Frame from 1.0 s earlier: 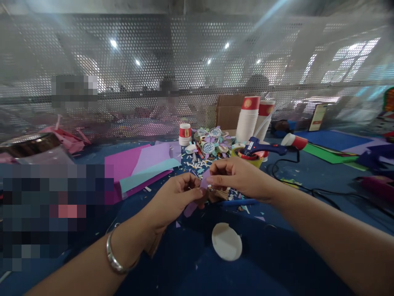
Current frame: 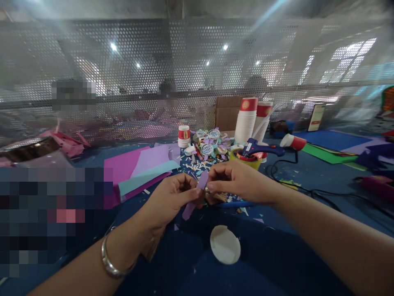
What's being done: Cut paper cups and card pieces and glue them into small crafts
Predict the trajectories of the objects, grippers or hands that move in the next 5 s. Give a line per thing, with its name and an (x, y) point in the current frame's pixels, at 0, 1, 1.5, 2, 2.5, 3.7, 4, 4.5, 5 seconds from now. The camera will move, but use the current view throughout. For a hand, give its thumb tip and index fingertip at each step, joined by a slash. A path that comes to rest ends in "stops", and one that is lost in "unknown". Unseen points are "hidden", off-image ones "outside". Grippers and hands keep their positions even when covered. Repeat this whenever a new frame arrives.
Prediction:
purple paper strip with cardboard centre: (196, 196) (197, 198) (203, 190) (219, 176) (218, 169) (200, 191) (199, 192) (202, 191) (203, 191)
notched white paper cup base: (225, 245) (225, 245) (225, 245) (225, 245) (206, 212) (198, 199) (197, 191) (200, 192) (201, 192)
left hand: (207, 189)/(197, 192) (207, 195)/(198, 195) (205, 185)/(198, 181) (252, 294)/(213, 242) (210, 226)/(203, 211) (202, 214)/(199, 194) (200, 204)/(196, 186) (202, 207)/(200, 187) (203, 207)/(202, 186)
right hand: (207, 187)/(210, 192) (205, 183)/(212, 186) (212, 180)/(219, 187) (231, 165)/(237, 172) (232, 160)/(237, 168) (220, 193)/(210, 193) (218, 179)/(216, 186) (213, 185)/(224, 195) (215, 181)/(225, 193)

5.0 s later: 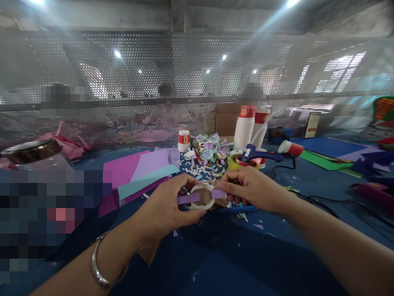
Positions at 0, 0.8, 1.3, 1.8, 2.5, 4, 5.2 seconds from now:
purple paper strip with cardboard centre: (204, 196) (191, 181) (190, 180) (189, 179) (190, 182) (201, 193) (193, 205)
notched white paper cup base: (201, 197) (188, 180) (188, 180) (186, 178) (187, 182) (200, 192) hidden
round white paper cup base: (194, 201) (194, 201) (195, 220) (197, 199) (200, 201) (199, 242) (208, 205)
left hand: (203, 211)/(203, 191) (195, 189)/(190, 178) (195, 188)/(187, 178) (195, 187)/(185, 177) (195, 189)/(186, 179) (203, 205)/(200, 188) (205, 221)/(204, 201)
right hand: (215, 185)/(226, 197) (209, 200)/(208, 203) (206, 220)/(206, 224) (211, 192)/(207, 196) (204, 209)/(200, 195) (214, 187)/(210, 182) (212, 215)/(199, 197)

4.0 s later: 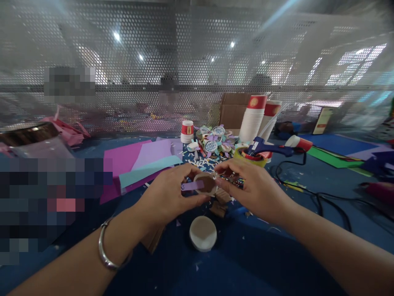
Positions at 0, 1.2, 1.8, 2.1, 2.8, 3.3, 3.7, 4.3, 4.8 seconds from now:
purple paper strip with cardboard centre: (206, 184) (197, 196) (200, 197) (200, 196) hidden hidden hidden hidden hidden
round white paper cup base: (203, 234) (214, 197) (215, 200) (215, 202) (211, 194) (211, 192) (211, 191) (214, 197) (213, 192)
left hand: (208, 197)/(205, 180) (209, 213)/(209, 193) (214, 218)/(214, 192) (215, 218)/(213, 194) (212, 199)/(211, 186) (212, 201)/(203, 189) (219, 190)/(201, 189) (223, 194)/(203, 191) (217, 200)/(201, 188)
right hand: (220, 179)/(216, 173) (218, 208)/(204, 188) (220, 212)/(206, 192) (224, 216)/(206, 196) (215, 203)/(206, 181) (219, 185)/(212, 183) (219, 185)/(212, 187) (218, 187)/(213, 191) (215, 191)/(216, 184)

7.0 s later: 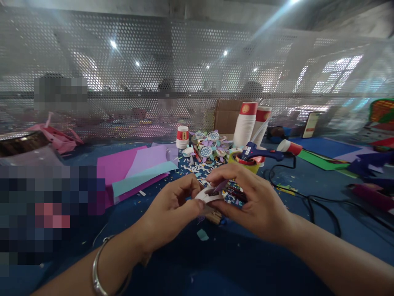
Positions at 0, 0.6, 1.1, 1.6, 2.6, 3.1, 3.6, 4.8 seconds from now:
purple paper strip with cardboard centre: (211, 191) (215, 193) (208, 191) (202, 199) (206, 210) (209, 212) (210, 214) (206, 209)
left hand: (207, 201)/(197, 202) (210, 217)/(198, 213) (210, 217)/(199, 202) (214, 213)/(196, 204) (209, 207)/(203, 211) (218, 214)/(212, 216) (220, 215)/(214, 218) (220, 222)/(209, 211)
right hand: (212, 201)/(210, 184) (215, 203)/(211, 179) (216, 199)/(208, 183) (216, 200)/(203, 196) (218, 188)/(208, 182) (216, 192)/(208, 188) (215, 193)/(207, 187) (210, 193)/(203, 189)

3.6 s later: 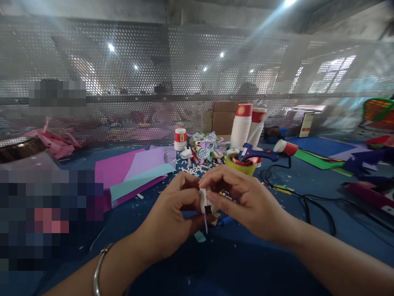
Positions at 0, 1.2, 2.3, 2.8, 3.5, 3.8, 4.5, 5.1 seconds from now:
purple paper strip with cardboard centre: (205, 215) (201, 211) (192, 188) (198, 199) (185, 182) (185, 183) (191, 207) (187, 182)
round white paper cup base: (211, 201) (208, 205) (201, 204) (198, 199) (181, 180) (184, 182) (192, 206) (187, 181)
left hand: (215, 216)/(210, 220) (215, 223)/(204, 213) (206, 191)/(200, 198) (201, 180)/(200, 194) (187, 173)/(186, 175) (192, 175)/(190, 177) (193, 213)/(198, 214) (190, 177)/(186, 176)
right hand: (209, 195)/(202, 190) (205, 195)/(198, 191) (203, 193)/(203, 192) (202, 185)/(203, 189) (197, 196)/(205, 204) (197, 196)/(205, 204) (204, 186)/(207, 190) (204, 183)/(211, 192)

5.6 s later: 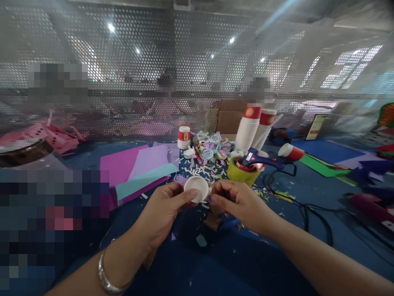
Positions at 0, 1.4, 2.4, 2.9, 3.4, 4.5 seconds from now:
purple paper strip with cardboard centre: (196, 189) (188, 194) (192, 190) (189, 185) (184, 181) (179, 179)
round white paper cup base: (196, 189) (188, 193) (192, 191) (189, 186) (184, 181) (178, 177)
left hand: (199, 189)/(200, 188) (194, 184)/(196, 190) (196, 187)/(196, 188) (194, 186)/(190, 185) (183, 174)/(187, 178) (178, 169)/(179, 177)
right hand: (209, 196)/(214, 204) (236, 186)/(236, 190) (242, 196)/(242, 198) (238, 187)/(242, 192) (259, 160)/(260, 160) (216, 201)/(217, 194)

